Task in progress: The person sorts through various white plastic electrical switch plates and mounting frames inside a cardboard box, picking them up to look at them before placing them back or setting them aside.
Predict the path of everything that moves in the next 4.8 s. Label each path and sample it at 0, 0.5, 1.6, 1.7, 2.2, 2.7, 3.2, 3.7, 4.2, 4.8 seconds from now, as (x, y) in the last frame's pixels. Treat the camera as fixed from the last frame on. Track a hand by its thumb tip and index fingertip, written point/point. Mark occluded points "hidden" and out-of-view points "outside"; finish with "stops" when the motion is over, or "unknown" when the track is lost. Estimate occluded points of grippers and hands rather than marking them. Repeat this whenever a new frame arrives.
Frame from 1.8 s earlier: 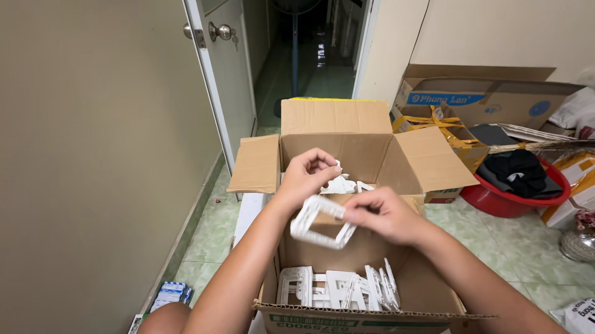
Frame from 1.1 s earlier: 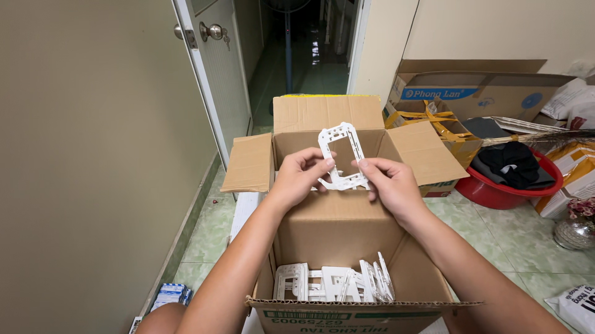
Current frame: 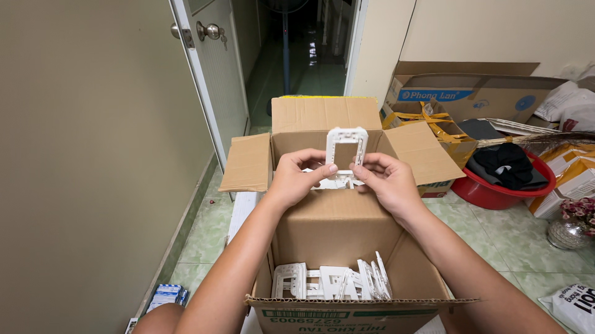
white plastic mounting frame: (346, 155) (343, 154) (345, 152) (346, 154) (346, 155) (343, 153) (340, 157) (338, 192) (342, 179) hidden
left hand: (338, 169)/(334, 157) (333, 164)/(331, 157) (331, 168)/(328, 151) (334, 169)/(331, 152) (340, 175)/(334, 156) (331, 167)/(328, 153) (332, 169)/(330, 155) (311, 150)/(305, 164) (316, 151)/(312, 164) (313, 151)/(312, 162)
right hand: (353, 167)/(354, 158) (355, 164)/(354, 159) (354, 165)/(357, 161) (354, 166)/(356, 161) (354, 168)/(354, 162) (353, 167)/(356, 160) (345, 180)/(351, 166) (352, 178)/(346, 177) (361, 176)/(350, 175) (341, 208)/(330, 201)

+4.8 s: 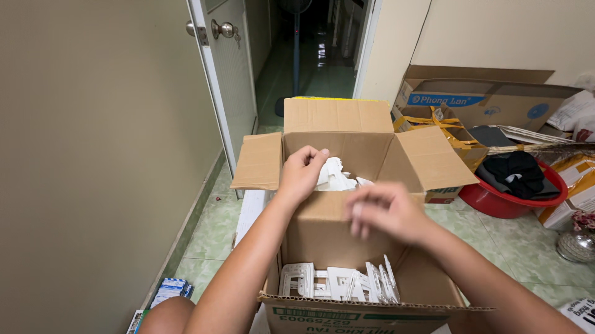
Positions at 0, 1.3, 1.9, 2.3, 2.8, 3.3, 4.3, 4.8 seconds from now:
white plastic mounting frame: hidden (355, 164) (352, 150) (353, 151) (352, 151) (357, 154) (350, 158) (353, 152)
left hand: (325, 151)/(324, 162) (322, 138)/(335, 154) (341, 157)/(339, 153) (343, 157)/(339, 152) (342, 158)/(340, 152) (352, 169)/(345, 157) (340, 159)/(331, 148) (341, 155)/(335, 150)
right hand: (353, 210)/(342, 202) (375, 184)/(352, 152) (362, 159)/(365, 147) (360, 158)/(364, 148) (361, 158)/(364, 150) (360, 160)/(361, 150) (363, 158)/(363, 154) (364, 159)/(365, 154)

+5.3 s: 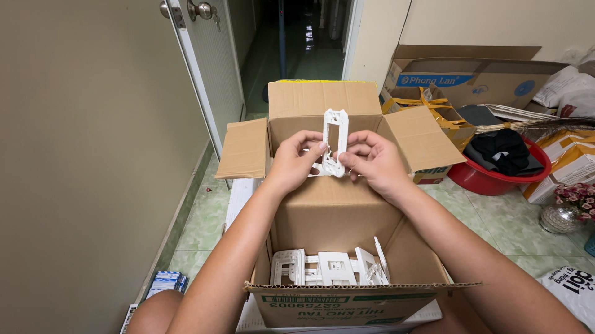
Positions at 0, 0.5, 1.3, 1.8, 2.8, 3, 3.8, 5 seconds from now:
white plastic mounting frame: hidden hidden hidden hidden hidden hidden (353, 153) (337, 134)
left hand: (325, 143)/(324, 138) (325, 141)/(323, 139) (318, 139)/(323, 137) (317, 142)/(319, 137) (316, 143)/(318, 140) (318, 144)/(320, 144) (305, 127)/(321, 142) (328, 144)/(325, 133)
right hand: (339, 156)/(344, 142) (350, 138)/(346, 137) (356, 140)/(345, 138) (350, 143)/(348, 143) (337, 241)/(321, 232) (363, 299)/(327, 263) (374, 157)/(368, 134) (348, 142)/(347, 136)

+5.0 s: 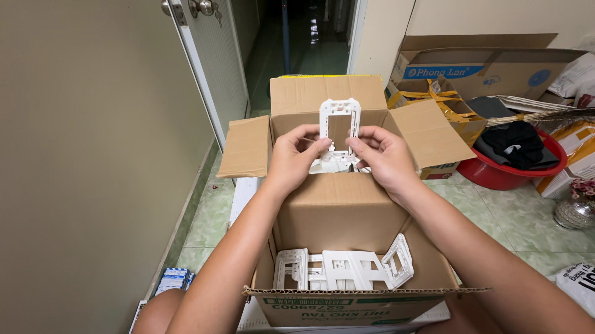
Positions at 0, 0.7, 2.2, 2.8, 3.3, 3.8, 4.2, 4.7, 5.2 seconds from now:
white plastic mounting frame: (339, 131) (340, 141) (341, 134) (342, 133) (340, 135) (339, 144) stops
left hand: (330, 141)/(327, 129) (327, 140)/(322, 127) (330, 140)/(322, 133) (322, 129)/(325, 136) (328, 138)/(323, 135) stops

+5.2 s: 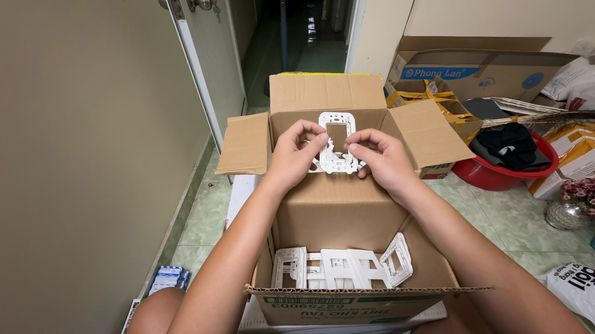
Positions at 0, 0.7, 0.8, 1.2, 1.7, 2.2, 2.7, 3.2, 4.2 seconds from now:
white plastic mounting frame: (337, 142) (336, 143) (338, 137) (342, 133) (348, 133) (341, 132) (341, 139) (345, 149) (345, 154)
left hand: (324, 137)/(323, 133) (325, 136)/(323, 131) (329, 138)/(322, 123) (330, 136)/(328, 127) (328, 136)/(333, 125) (333, 140)/(322, 117) (328, 134)/(327, 134) (335, 142)/(319, 160) (321, 128)/(321, 157)
right hand: (349, 147)/(347, 140) (347, 146)/(345, 138) (349, 143)/(350, 134) (354, 137)/(354, 129) (374, 135)/(354, 122) (350, 142)/(358, 127) (353, 142)/(359, 127) (352, 144)/(351, 138) (353, 143)/(348, 138)

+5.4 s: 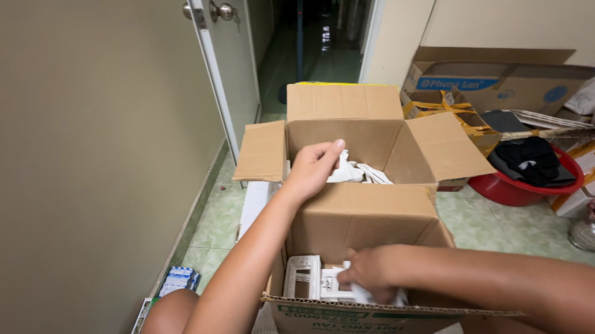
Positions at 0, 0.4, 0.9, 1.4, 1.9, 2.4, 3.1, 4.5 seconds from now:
white two-hole switch plate: (366, 293) (334, 283) (364, 148) (360, 141) (361, 140) (360, 147) (366, 146) (361, 145)
left hand: (341, 142)/(331, 168) (343, 142)/(332, 168) (341, 141)/(349, 151) (346, 143)/(344, 147) (347, 144)/(346, 148) (345, 145)/(340, 131) (351, 149)/(347, 139) (345, 141)/(342, 130)
right hand: (379, 300)/(348, 289) (347, 289)/(348, 278) (377, 142)/(378, 131) (372, 147)/(370, 135) (378, 142)/(375, 136) (376, 149)/(374, 137) stops

